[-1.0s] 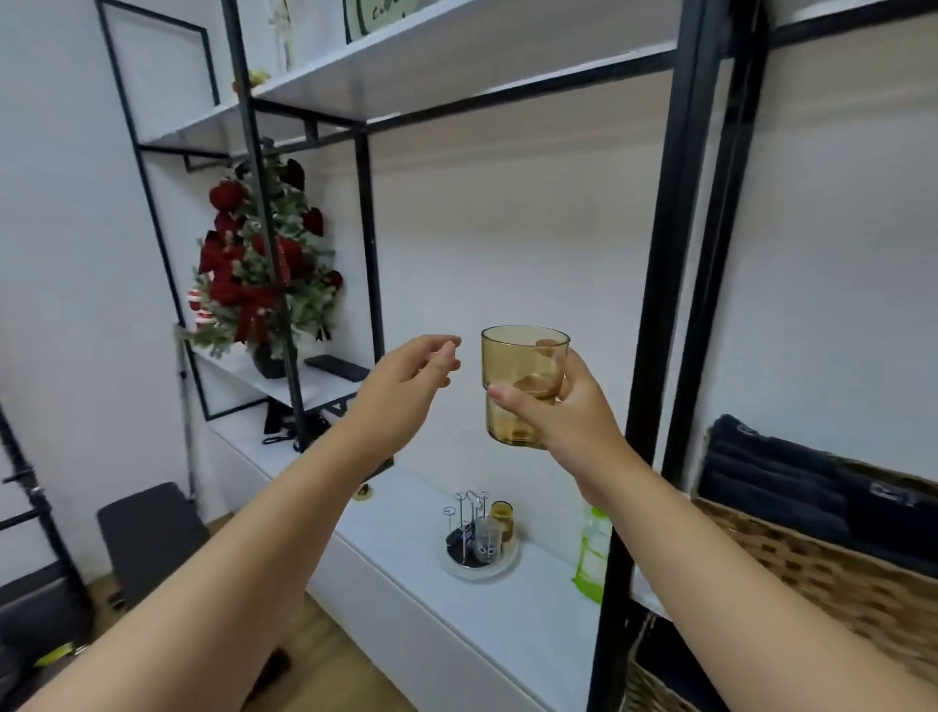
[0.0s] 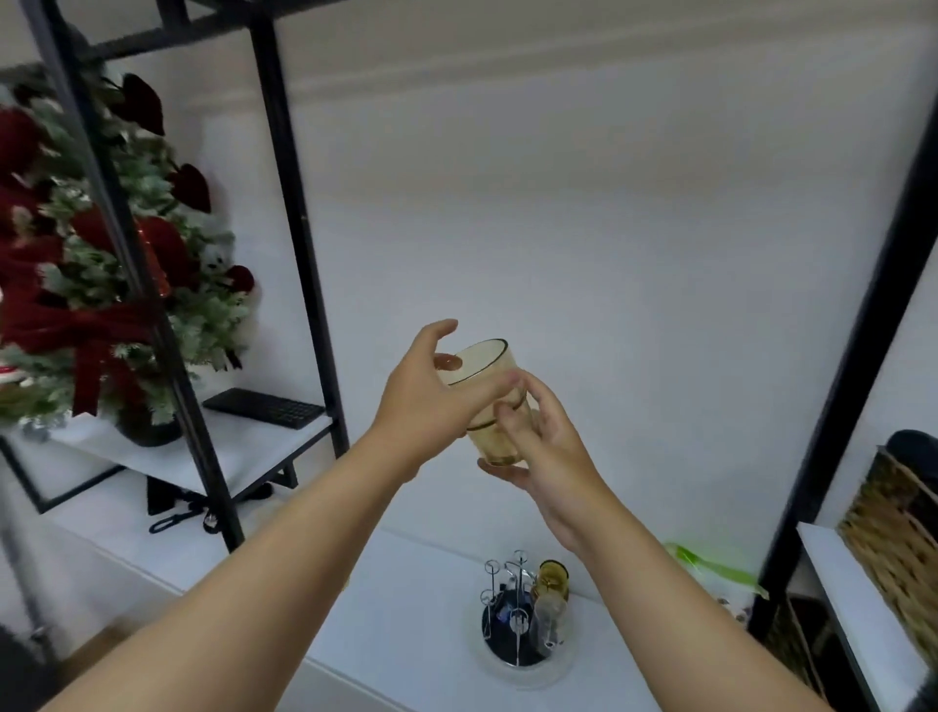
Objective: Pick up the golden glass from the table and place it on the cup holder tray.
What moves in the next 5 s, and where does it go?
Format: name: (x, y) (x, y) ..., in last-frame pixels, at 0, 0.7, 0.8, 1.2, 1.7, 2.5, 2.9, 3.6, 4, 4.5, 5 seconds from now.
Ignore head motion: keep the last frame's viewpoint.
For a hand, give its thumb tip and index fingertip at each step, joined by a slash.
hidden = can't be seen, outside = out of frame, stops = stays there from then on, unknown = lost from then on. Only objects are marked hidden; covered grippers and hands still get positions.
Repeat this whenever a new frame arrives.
golden glass: (491, 401) (496, 391) (500, 405) (514, 530) (512, 602) (515, 614) (513, 619) (513, 623) (496, 620) (484, 603) (484, 598)
round cup holder tray with metal prongs: (520, 627) (520, 627) (520, 627) (520, 627) (520, 627) (520, 627) (520, 627) (520, 627) (516, 617) (510, 611) (510, 610)
left hand: (519, 370)/(462, 317) (473, 372)/(472, 367) (469, 386)/(469, 379) (476, 524)/(478, 499) (514, 630)/(507, 580) (528, 636)/(515, 600) (526, 640)/(512, 600) (522, 644)/(512, 603) (506, 645)/(495, 597) (488, 622)/(479, 580) (494, 631)/(490, 582)
right hand: (496, 401)/(510, 372) (514, 376)/(510, 379) (511, 389)/(530, 382) (504, 524)/(531, 501) (502, 606)/(515, 578) (508, 609)/(526, 581) (549, 633)/(553, 597) (540, 633)/(547, 595) (519, 642)/(535, 610) (505, 646)/(533, 602) (502, 650)/(526, 610)

